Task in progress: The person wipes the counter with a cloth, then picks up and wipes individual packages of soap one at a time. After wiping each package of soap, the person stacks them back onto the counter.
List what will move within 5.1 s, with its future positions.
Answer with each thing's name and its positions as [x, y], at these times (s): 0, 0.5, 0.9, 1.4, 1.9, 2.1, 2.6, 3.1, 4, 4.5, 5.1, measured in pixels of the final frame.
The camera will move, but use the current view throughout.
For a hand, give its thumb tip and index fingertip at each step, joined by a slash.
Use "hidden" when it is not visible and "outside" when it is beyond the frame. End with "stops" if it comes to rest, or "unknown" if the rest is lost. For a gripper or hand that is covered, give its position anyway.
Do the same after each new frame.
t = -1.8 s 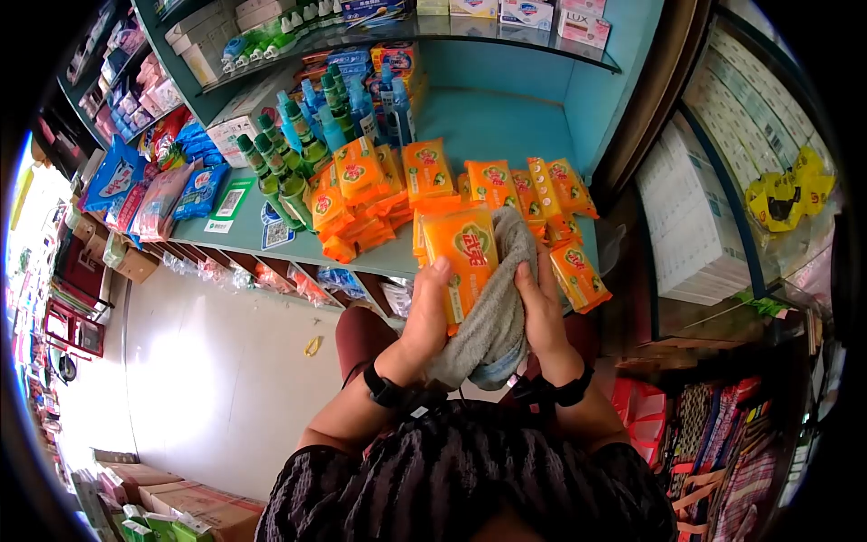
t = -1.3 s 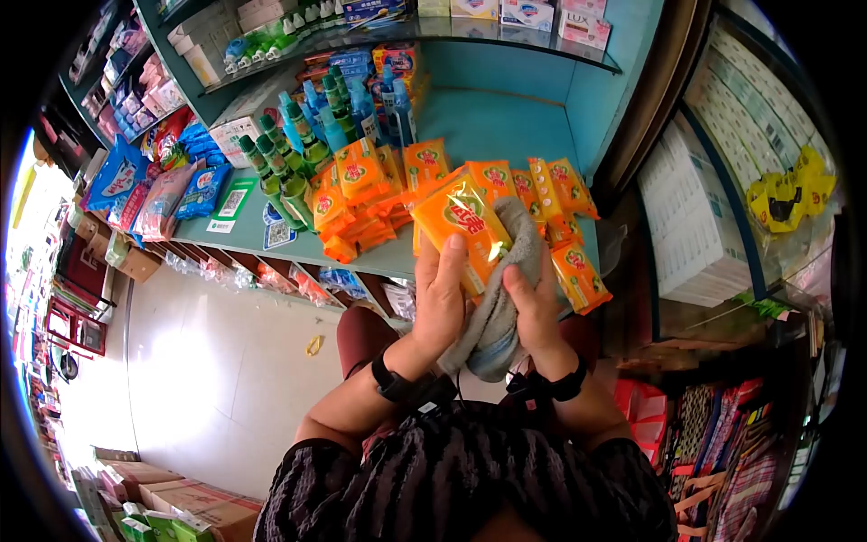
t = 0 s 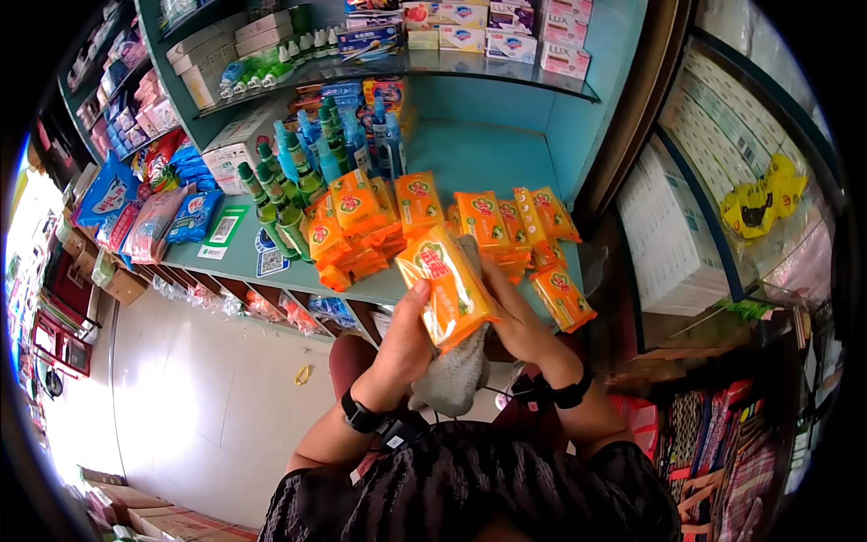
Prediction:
gray cloth: [454, 369] [446, 348] [447, 343] [443, 349] [457, 345] [451, 347] [457, 349] [441, 350] [446, 353] [470, 330] [449, 292]
orange soap package: [446, 285] [423, 264] [421, 263] [426, 268] [438, 266] [432, 267] [434, 272] [421, 272] [432, 269] [476, 252] [466, 203]
orange soap package: [562, 297] [554, 291] [585, 279] [556, 191] [562, 196] stops
orange soap package: [528, 217] [528, 217] [528, 217] [528, 217] [533, 219] [552, 217] stops
orange soap package: [547, 257] [547, 257] [547, 257] [547, 257] [558, 267] [562, 270] [571, 279] [567, 283] [544, 300] stops
orange soap package: [482, 220] [482, 220] [482, 220] [482, 220] [482, 220] [482, 220] [482, 220] [482, 220] [561, 239] [561, 253] [561, 267]
left hand: [419, 280]/[452, 271] [399, 260]/[426, 246] [402, 252]/[432, 243] [405, 257]/[435, 249] [419, 256]/[445, 246] [414, 255]/[442, 245] [413, 258]/[442, 249] [400, 261]/[429, 250] [415, 256]/[441, 245] [469, 256]/[479, 242] [439, 248]/[443, 232]
right hand: [479, 293]/[474, 255] [553, 308]/[569, 270] [596, 286]/[592, 265] [552, 199]/[559, 187] [545, 247]/[540, 214] [574, 246]/[571, 217] [561, 317]/[557, 286] [550, 310]/[548, 286] [561, 269]/[571, 239] [529, 270]/[525, 241] [485, 206]/[472, 173]

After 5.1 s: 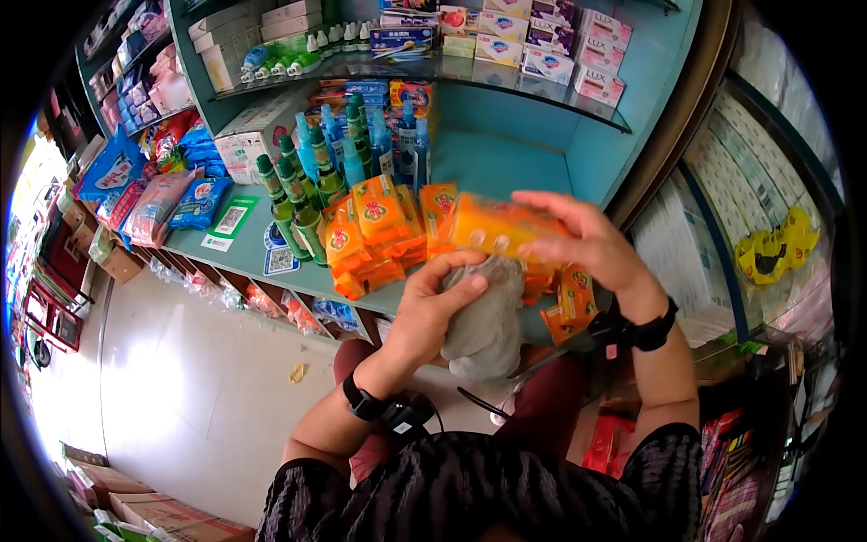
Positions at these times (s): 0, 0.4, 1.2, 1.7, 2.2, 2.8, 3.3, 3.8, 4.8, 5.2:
gray cloth: [484, 320] [445, 282] [460, 258] [457, 260] [464, 267] [557, 320] [554, 326] [512, 311] [560, 313] [564, 351]
orange soap package: [505, 229] [484, 128] [451, 170] [445, 162] [457, 171] stops
orange soap package: [439, 210] [439, 210] [439, 210] [439, 210] [439, 210] [443, 207] [457, 208] [461, 215] [518, 302] [523, 321]
left hand: [478, 275]/[481, 257] [439, 259]/[442, 249] [456, 263]/[459, 253] [454, 264]/[457, 254] [459, 262]/[450, 232] [478, 240]/[466, 206] [444, 212]/[449, 191] [454, 227]/[450, 209] [505, 322]/[500, 286] [506, 327]/[507, 287]
right hand: [535, 240]/[517, 200] [492, 125]/[500, 125] [456, 177]/[454, 160] [449, 170]/[448, 158] [463, 287]/[467, 218] [583, 303]/[571, 270] [582, 304]/[575, 276] [534, 281]/[533, 262] [579, 272]/[571, 242] [602, 269]/[542, 246]

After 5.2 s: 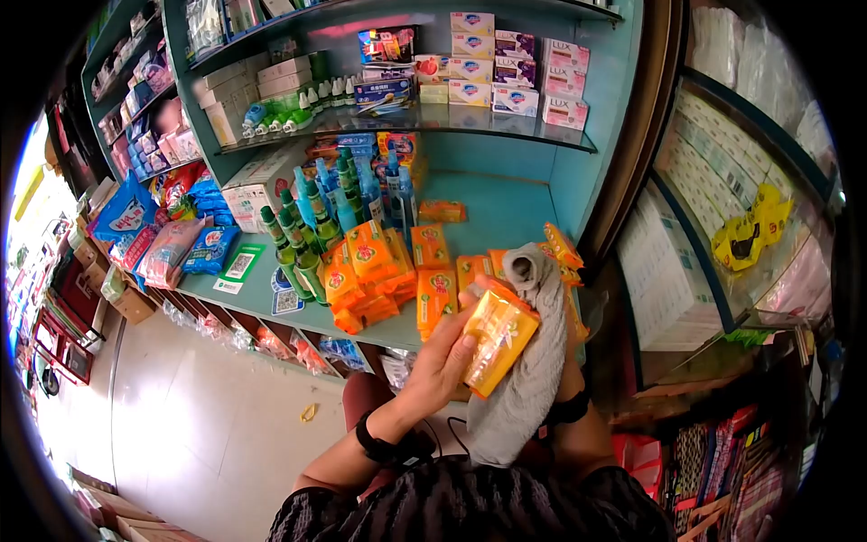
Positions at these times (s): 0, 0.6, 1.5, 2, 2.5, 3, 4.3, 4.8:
gray cloth: [531, 359] [518, 341] [493, 333] [521, 295] [511, 303] [502, 371] [457, 374] [448, 398]
orange soap package: [497, 337] [493, 342] [446, 321] [464, 305] [469, 300] [472, 321] [409, 327] [419, 300]
left hand: [474, 341]/[476, 307] [511, 374]/[484, 321] [413, 315]/[436, 291] [469, 314]/[462, 287] [465, 308]/[465, 285] [464, 322]/[468, 303] [384, 328]/[377, 296] [400, 317]/[434, 304]
right hand: [558, 280]/[501, 267] [534, 280]/[500, 274] [510, 314]/[484, 296] [541, 296]/[538, 271] [530, 308]/[500, 281] [531, 286]/[478, 295] [458, 351]/[453, 305] [435, 335]/[449, 285]

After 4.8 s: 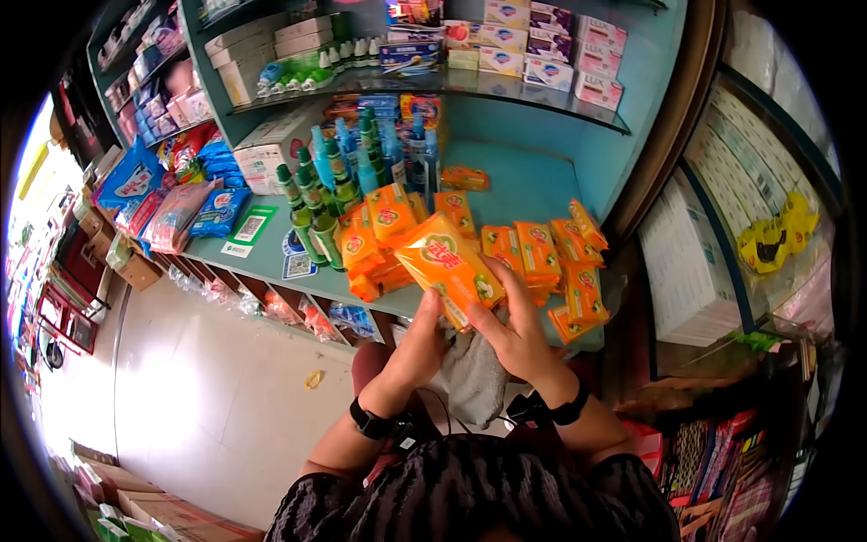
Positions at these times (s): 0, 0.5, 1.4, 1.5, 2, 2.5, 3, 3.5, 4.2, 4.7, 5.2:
gray cloth: [474, 377] [434, 357] [422, 254] [432, 260] [457, 261] [458, 262] [456, 271] [453, 291] [490, 288] [516, 291] [476, 328]
orange soap package: [587, 225] [587, 225] [587, 225] [587, 225] [587, 225] [587, 225] [587, 225] [587, 225] [598, 238] [544, 321] [520, 332]
orange soap package: [450, 270] [427, 236] [470, 146] [465, 155] [460, 169] [458, 168] [465, 167] stops
left hand: [429, 287]/[463, 274] [436, 266]/[430, 235] [413, 218]/[411, 205] [425, 230]/[423, 215] [453, 248]/[452, 233] [454, 248]/[453, 232] [453, 248]/[451, 237] [437, 264]/[431, 258] [476, 279]/[466, 254] [500, 255]/[491, 220] [479, 259]/[481, 248]
right hand: [468, 309]/[484, 256] [438, 310]/[457, 215] [485, 156]/[477, 135] [479, 165]/[467, 143] [475, 184]/[461, 156] [463, 185]/[463, 153] [472, 142]/[472, 138] [595, 264]/[608, 239] [624, 245]/[596, 223] [549, 298]/[520, 279] [534, 323]/[509, 303]

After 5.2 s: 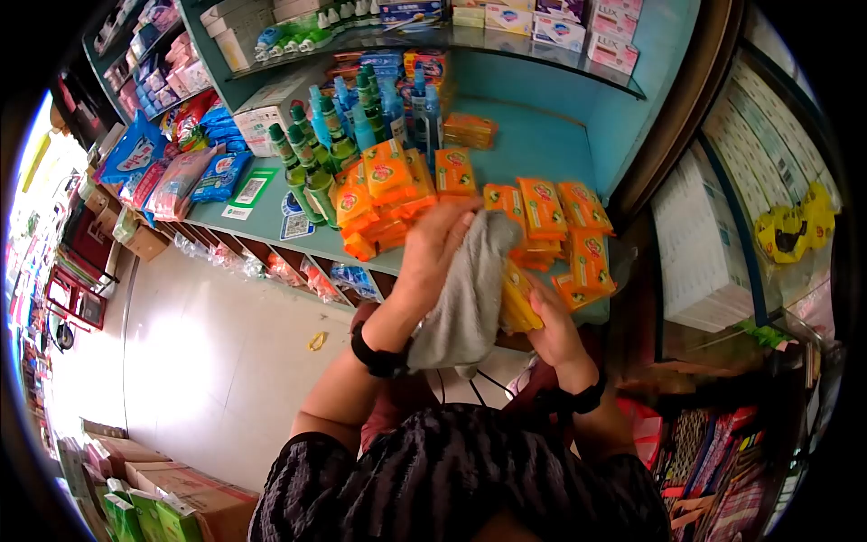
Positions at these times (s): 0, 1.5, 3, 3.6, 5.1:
gray cloth: [467, 291] [469, 345] [512, 220] [485, 242] [483, 357]
orange soap package: [516, 298] [470, 247] [429, 259] [435, 224] [441, 240]
left hand: [472, 216]/[477, 205] [496, 279]/[498, 239] [460, 267]/[467, 231] [464, 260]/[461, 219] [451, 245]/[432, 193]
right hand: [532, 289]/[506, 266] [487, 310]/[490, 243] [494, 286]/[499, 240] [461, 323]/[451, 292] [504, 281]/[491, 246]

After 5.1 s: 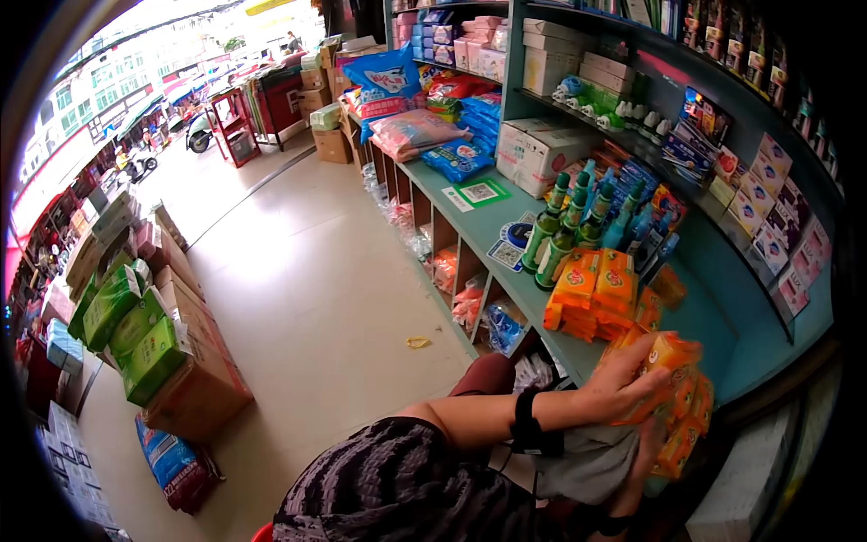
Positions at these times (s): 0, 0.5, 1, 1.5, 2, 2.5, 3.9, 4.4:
gray cloth: [589, 461] [668, 433] [709, 409] [696, 400] stops
orange soap package: [664, 293] [664, 293] [664, 293] [664, 293] [664, 293] [664, 293] [665, 281] [670, 272]
orange soap package: [660, 369] [623, 343] [624, 351] [656, 345] [714, 280] [683, 265] stops
left hand: [663, 376]/[670, 333] [625, 343]/[627, 320] [623, 346]/[631, 334] [648, 339]/[656, 329] [653, 356]/[662, 330] [640, 369]/[655, 346] stops
right hand: [654, 419]/[654, 390] [720, 419]/[711, 398] [717, 381]/[737, 373] [685, 371]/[703, 339] [720, 293]/[727, 272] [684, 275]/[689, 252] [669, 295]/[659, 282] [670, 281]/[669, 273]

